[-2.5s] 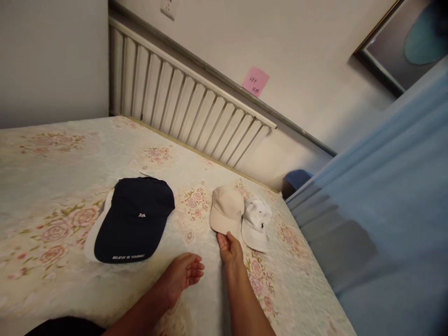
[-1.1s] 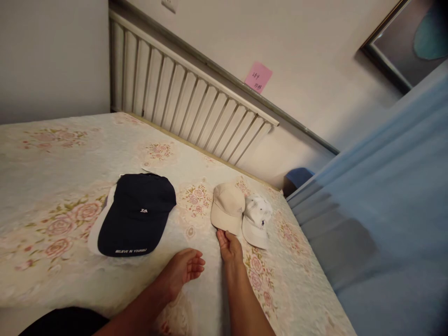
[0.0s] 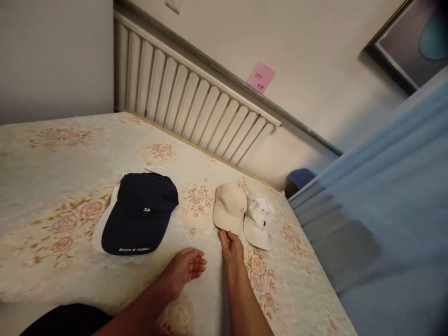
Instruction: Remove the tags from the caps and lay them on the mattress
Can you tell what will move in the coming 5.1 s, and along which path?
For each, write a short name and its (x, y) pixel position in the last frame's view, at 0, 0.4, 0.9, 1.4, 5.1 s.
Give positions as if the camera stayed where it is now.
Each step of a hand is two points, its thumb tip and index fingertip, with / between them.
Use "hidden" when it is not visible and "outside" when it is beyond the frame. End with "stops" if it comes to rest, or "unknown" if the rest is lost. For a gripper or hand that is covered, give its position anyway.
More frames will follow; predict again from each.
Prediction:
right hand: (228, 231)/(231, 231) (227, 231)/(230, 231) (228, 233)/(230, 232) (228, 233)/(231, 231) (259, 246)/(258, 243)

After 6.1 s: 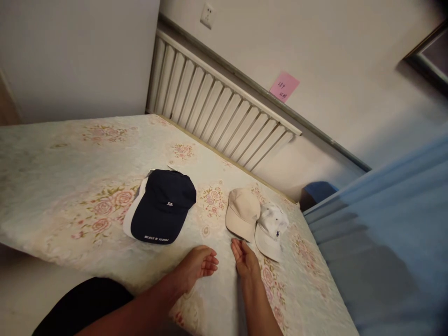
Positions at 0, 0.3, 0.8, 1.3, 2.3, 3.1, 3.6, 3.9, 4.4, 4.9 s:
navy baseball cap: (164, 205) (164, 205) (164, 205) (164, 205) (164, 205) (164, 205) (163, 208) (169, 201) (207, 181) (216, 235)

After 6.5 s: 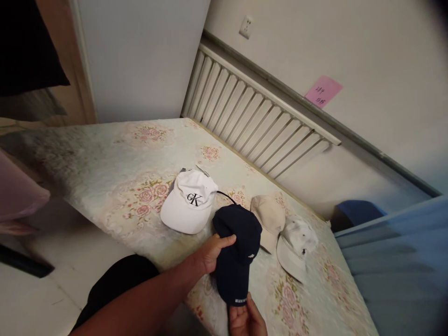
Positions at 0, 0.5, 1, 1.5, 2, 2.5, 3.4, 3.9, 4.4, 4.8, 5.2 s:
navy baseball cap: (237, 247) (242, 270) (270, 306) outside outside (282, 314) (266, 306) (275, 321) (276, 335) (275, 335) (267, 329)
left hand: (236, 238)/(241, 233) (237, 254)/(248, 261) (275, 294)/(283, 294) outside/(290, 297) outside/(319, 334) outside outside outside outside outside outside
right hand: (247, 295)/(247, 286) (261, 319)/(254, 311) outside outside outside outside outside/(310, 314) outside/(326, 318) outside outside outside

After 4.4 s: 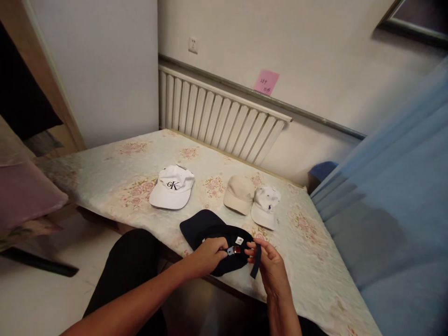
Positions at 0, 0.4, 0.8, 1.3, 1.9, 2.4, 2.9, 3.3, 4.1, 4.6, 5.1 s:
navy baseball cap: (221, 240) (219, 239) (214, 237) (217, 238) (207, 233) (206, 232) (206, 233) (206, 234) (210, 235) (220, 235) (230, 241)
left hand: (224, 254)/(223, 256) (229, 258)/(223, 258) (228, 254)/(229, 258) (225, 245)/(227, 248) (224, 247)/(223, 248) (221, 247)/(224, 246) (220, 250)/(227, 248) (221, 252)/(225, 252) (220, 251)/(222, 254) (218, 251)/(221, 256) (220, 249)/(222, 250)
right hand: (256, 248)/(255, 240) (262, 240)/(257, 241) (242, 244)/(235, 243) (258, 227)/(253, 225) (226, 249)/(225, 245) (225, 246)/(231, 250) (229, 244)/(233, 249) (227, 247)/(231, 251) (230, 241)/(232, 242) (238, 236)/(235, 235) (254, 242)/(251, 246)

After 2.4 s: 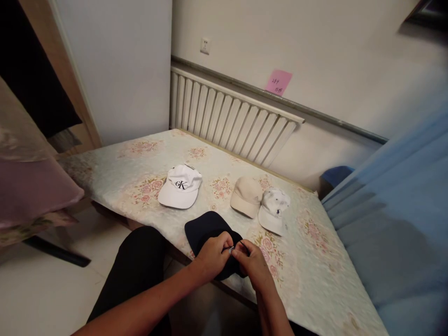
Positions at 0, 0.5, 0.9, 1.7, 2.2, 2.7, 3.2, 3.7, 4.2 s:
navy baseball cap: (214, 234) (214, 235) (214, 236) (217, 237) (226, 237) (237, 244) stops
left hand: (228, 251)/(231, 250) (227, 253)/(234, 252) (228, 255)/(232, 256) (227, 255)/(229, 258) (225, 255)/(229, 260) (227, 252)/(228, 254) (230, 250)/(228, 252) (220, 252)/(220, 254) (217, 255)/(218, 258)
right hand: (233, 250)/(238, 254) (237, 248)/(240, 254) (235, 251)/(239, 255) (237, 244)/(239, 245) (245, 240)/(242, 238) (261, 247)/(259, 251) (273, 247)/(275, 242) (261, 248)/(259, 238) (257, 245)/(256, 243)

